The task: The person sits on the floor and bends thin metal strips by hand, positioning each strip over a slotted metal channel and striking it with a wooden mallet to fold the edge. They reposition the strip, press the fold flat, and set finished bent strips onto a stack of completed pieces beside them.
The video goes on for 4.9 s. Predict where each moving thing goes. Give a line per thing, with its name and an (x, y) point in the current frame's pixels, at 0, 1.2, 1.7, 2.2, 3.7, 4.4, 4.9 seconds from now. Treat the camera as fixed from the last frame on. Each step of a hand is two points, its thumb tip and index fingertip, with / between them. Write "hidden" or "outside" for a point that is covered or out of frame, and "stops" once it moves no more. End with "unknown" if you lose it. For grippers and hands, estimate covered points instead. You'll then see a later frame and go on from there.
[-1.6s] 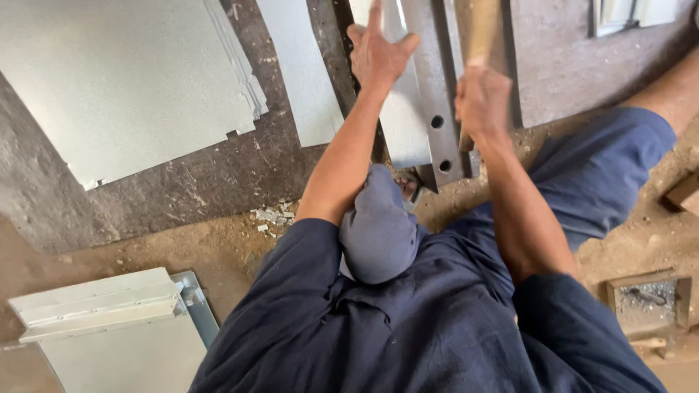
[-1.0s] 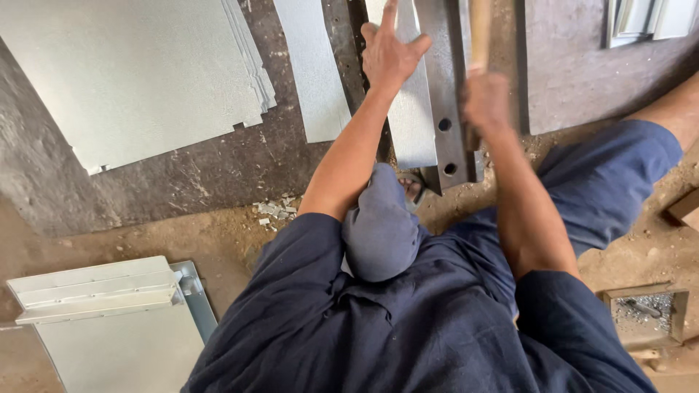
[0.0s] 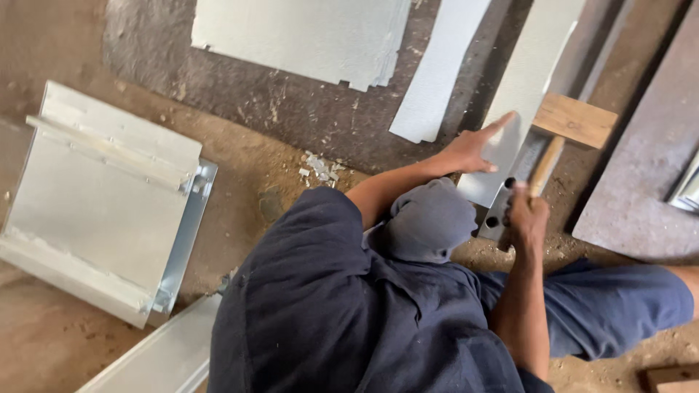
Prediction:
wooden mallet: (555, 151) (587, 187) (549, 202) (522, 203) (558, 168) (589, 171) (597, 165)
long thin metal strip: (522, 87) (495, 148) (484, 153) (471, 166) (495, 136) (503, 130) (507, 123)
left hand: (491, 175)/(511, 109) (493, 166)/(508, 109) (485, 163)/(490, 123) (484, 161)/(479, 137) (482, 165)/(505, 114) (492, 167)/(516, 109) (490, 164)/(516, 109)
right hand: (514, 188)/(511, 205) (564, 193)/(545, 198) (535, 220)/(524, 230) (508, 250)/(498, 259) (541, 190)/(522, 207) (583, 167)/(555, 176) (578, 171)/(551, 184)

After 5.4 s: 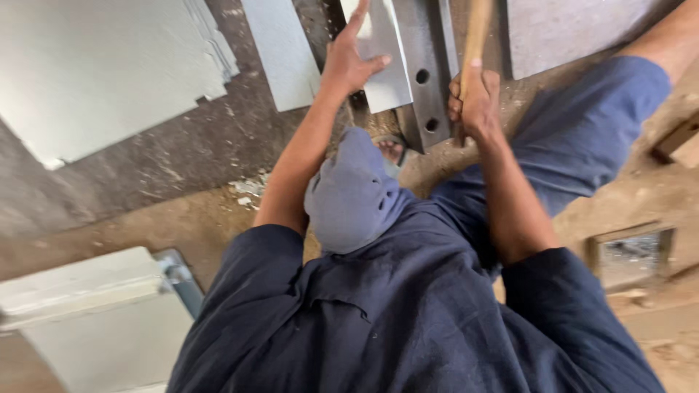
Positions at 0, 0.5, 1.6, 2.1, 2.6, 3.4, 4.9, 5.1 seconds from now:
wooden mallet: (477, 24) (468, 28) (466, 59) (479, 76) (458, 37) (447, 1) outside outside
long thin metal strip: (379, 38) (384, 39) (387, 64) (393, 76) (389, 52) (378, 35) (382, 30) (383, 30)
left hand: (389, 61)/(366, 2) (391, 58)/(367, 10) (395, 50)/(373, 39) (402, 47)/(386, 54) (396, 47)/(374, 18) (403, 123)/(383, 55) outside outside
right hand: (475, 62)/(457, 91) (465, 92)/(457, 113) (479, 116)/(471, 137) (481, 143)/(473, 163) (481, 96)/(470, 122) (440, 75)/(446, 90) outside outside

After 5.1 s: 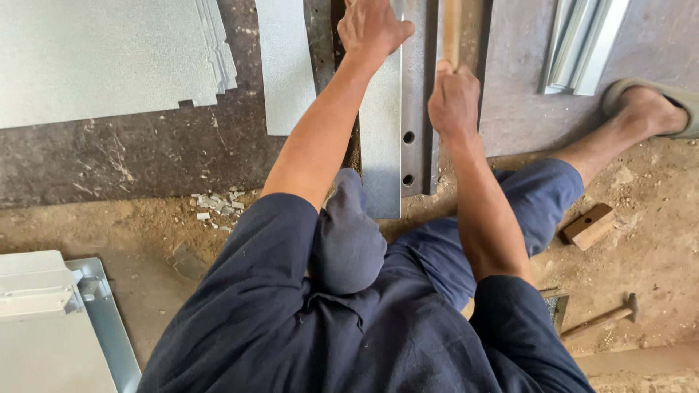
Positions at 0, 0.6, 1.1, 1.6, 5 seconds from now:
wooden mallet: (452, 27) (457, 4) outside outside (472, 35)
left hand: (405, 27)/(384, 3) (406, 29)/outside (409, 26)/outside (405, 27)/outside (397, 7)/(382, 22)
right hand: (446, 67)/(440, 81) (461, 37)/(445, 65) (485, 17)/(459, 43) (468, 17)/(453, 46) (473, 93)/(459, 112)

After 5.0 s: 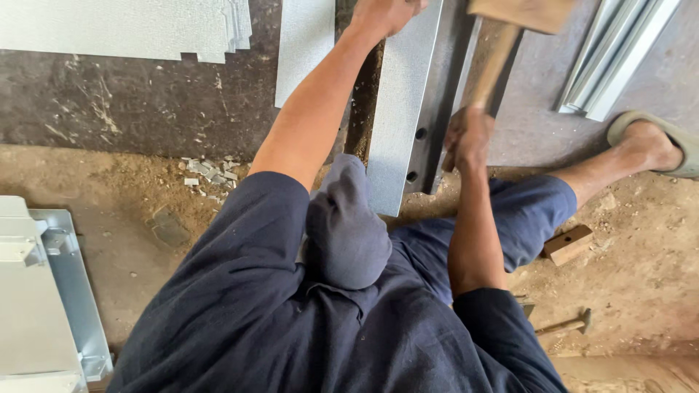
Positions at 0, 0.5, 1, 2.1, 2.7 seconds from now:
wooden mallet: (506, 42) (501, 21) (580, 7) (439, 103) (437, 103)
long thin metal strip: (405, 82) hidden hidden (347, 29) (377, 48)
right hand: (493, 101)/(475, 118) (496, 75)/(475, 95) (513, 35)/(487, 62) (419, 149)/(402, 174) (417, 151)/(400, 169)

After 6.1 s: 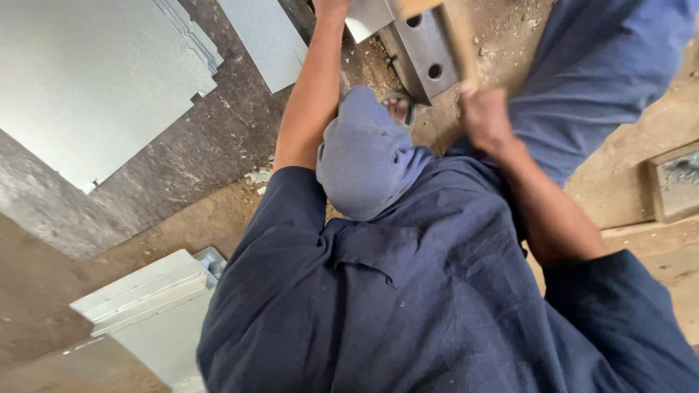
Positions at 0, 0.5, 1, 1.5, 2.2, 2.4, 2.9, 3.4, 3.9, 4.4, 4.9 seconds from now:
wooden mallet: (453, 22) (505, 30) (436, 14) outside outside outside outside outside outside outside outside
right hand: (467, 87)/(471, 110) (490, 76)/(483, 101) (416, 61)/(433, 79) (437, 27)/(439, 61) outside outside outside outside outside outside/(441, 21) (400, 36)/(420, 48)

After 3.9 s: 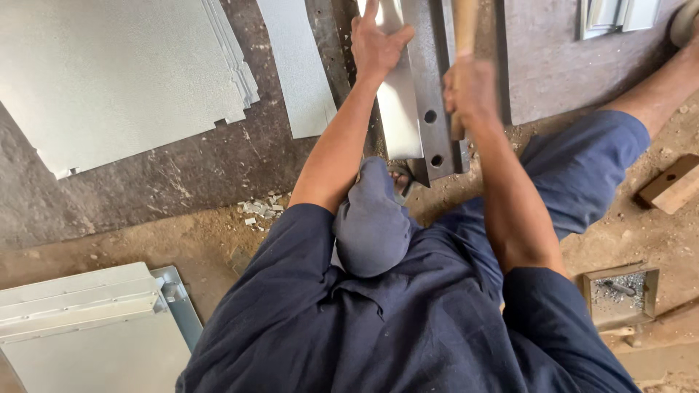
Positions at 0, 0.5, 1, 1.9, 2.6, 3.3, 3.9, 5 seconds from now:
wooden mallet: (465, 22) (452, 55) (443, 84) (448, 80) (472, 119) (467, 156) (500, 128) (470, 69)
long thin metal strip: (394, 74) (395, 83) (396, 91) (396, 85) (398, 102) (394, 102) (391, 102) (390, 75)
right hand: (472, 49)/(457, 76) (447, 104)/(447, 130) (414, 132)/(427, 145) (447, 98)/(447, 120) (456, 164)/(456, 178) (457, 198)/(452, 212) (471, 148)/(459, 167) (460, 75)/(450, 96)

